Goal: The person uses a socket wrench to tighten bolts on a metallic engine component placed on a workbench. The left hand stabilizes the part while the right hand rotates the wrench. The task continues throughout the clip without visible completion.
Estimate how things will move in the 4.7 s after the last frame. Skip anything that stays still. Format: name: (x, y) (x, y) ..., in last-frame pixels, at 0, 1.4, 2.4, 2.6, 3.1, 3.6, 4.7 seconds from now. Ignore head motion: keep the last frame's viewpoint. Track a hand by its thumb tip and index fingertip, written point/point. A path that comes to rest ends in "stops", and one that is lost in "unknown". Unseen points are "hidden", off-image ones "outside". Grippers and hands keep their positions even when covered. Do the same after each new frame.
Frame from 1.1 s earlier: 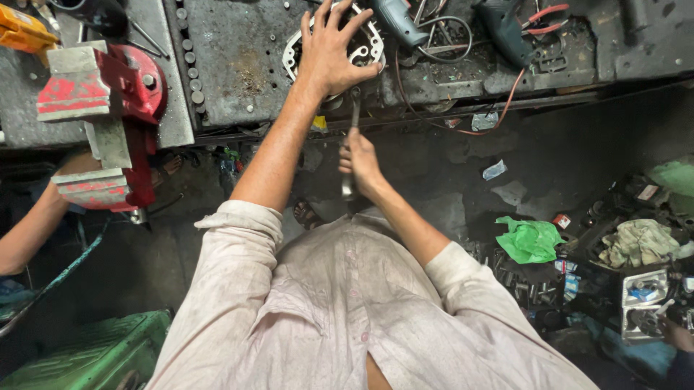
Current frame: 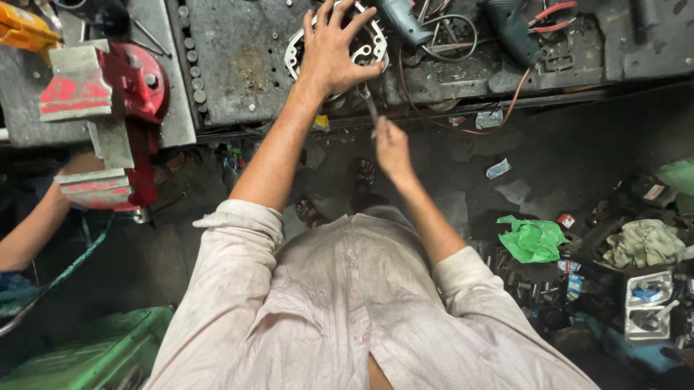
silver metal wrench: (385, 134) (415, 101) (469, 29) outside stops
right hand: (382, 117)/(377, 134) (405, 94)/(411, 98) (463, 44)/(496, 17) (458, 49)/(468, 37) (355, 94)/(368, 101) (362, 97)/(367, 102) (352, 98)/(359, 93)

